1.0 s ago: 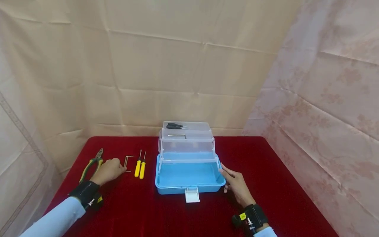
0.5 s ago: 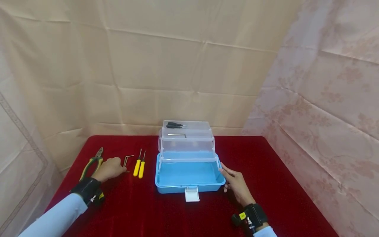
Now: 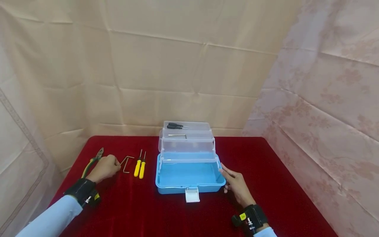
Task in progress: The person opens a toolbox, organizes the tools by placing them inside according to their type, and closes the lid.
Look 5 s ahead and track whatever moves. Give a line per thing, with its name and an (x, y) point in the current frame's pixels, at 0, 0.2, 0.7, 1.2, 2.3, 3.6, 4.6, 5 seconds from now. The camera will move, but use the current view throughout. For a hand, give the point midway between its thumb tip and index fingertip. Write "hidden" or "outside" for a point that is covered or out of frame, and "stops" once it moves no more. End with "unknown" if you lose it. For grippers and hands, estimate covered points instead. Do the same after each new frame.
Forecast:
medium metal hex key: (124, 159) (125, 159) (123, 160) (120, 153) (129, 151) (138, 145) (148, 140) (151, 139)
left hand: (120, 170) (120, 169) (115, 166) (114, 161) (121, 157) (130, 151) (141, 145) (144, 145)

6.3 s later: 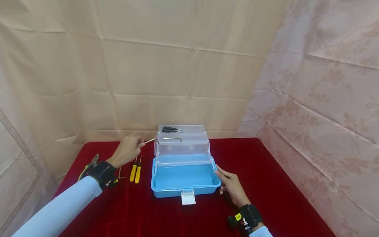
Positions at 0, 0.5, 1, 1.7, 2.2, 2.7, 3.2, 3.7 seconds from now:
medium metal hex key: (150, 140) (154, 141) (157, 139) (162, 139) (164, 139) (168, 138) (172, 138) (174, 138)
left hand: (145, 146) (149, 145) (152, 144) (157, 139) (158, 141) (162, 139) (165, 139) (168, 140)

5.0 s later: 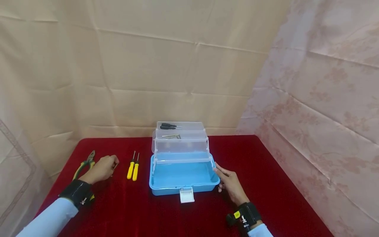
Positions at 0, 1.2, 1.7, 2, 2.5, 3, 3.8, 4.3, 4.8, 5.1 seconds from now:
short metal hex key: hidden (116, 171) (116, 171) (116, 167) (120, 162) (124, 156) (128, 151) (131, 148) (134, 144) (137, 142)

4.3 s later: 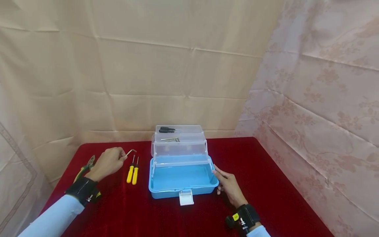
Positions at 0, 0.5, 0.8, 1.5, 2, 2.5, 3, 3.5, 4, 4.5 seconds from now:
short metal hex key: (130, 151) (134, 148) (136, 145) (141, 142) (146, 140) (153, 138) (156, 137) (160, 137) (164, 135) (166, 136)
left hand: (126, 158) (129, 155) (132, 152) (138, 148) (143, 146) (149, 142) (152, 142) (157, 140) (160, 139) (163, 140)

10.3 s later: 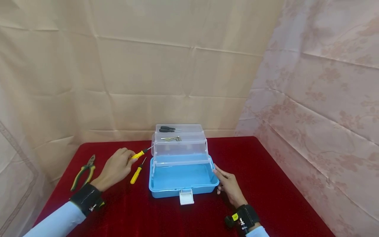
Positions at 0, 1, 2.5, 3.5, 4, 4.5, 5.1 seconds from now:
yellow-handled screwdriver: (143, 152) (152, 151) (168, 151) (174, 152) (176, 154) (174, 159) (174, 159)
left hand: (137, 160) (145, 158) (160, 154) (167, 155) (169, 155) (146, 161) (134, 179)

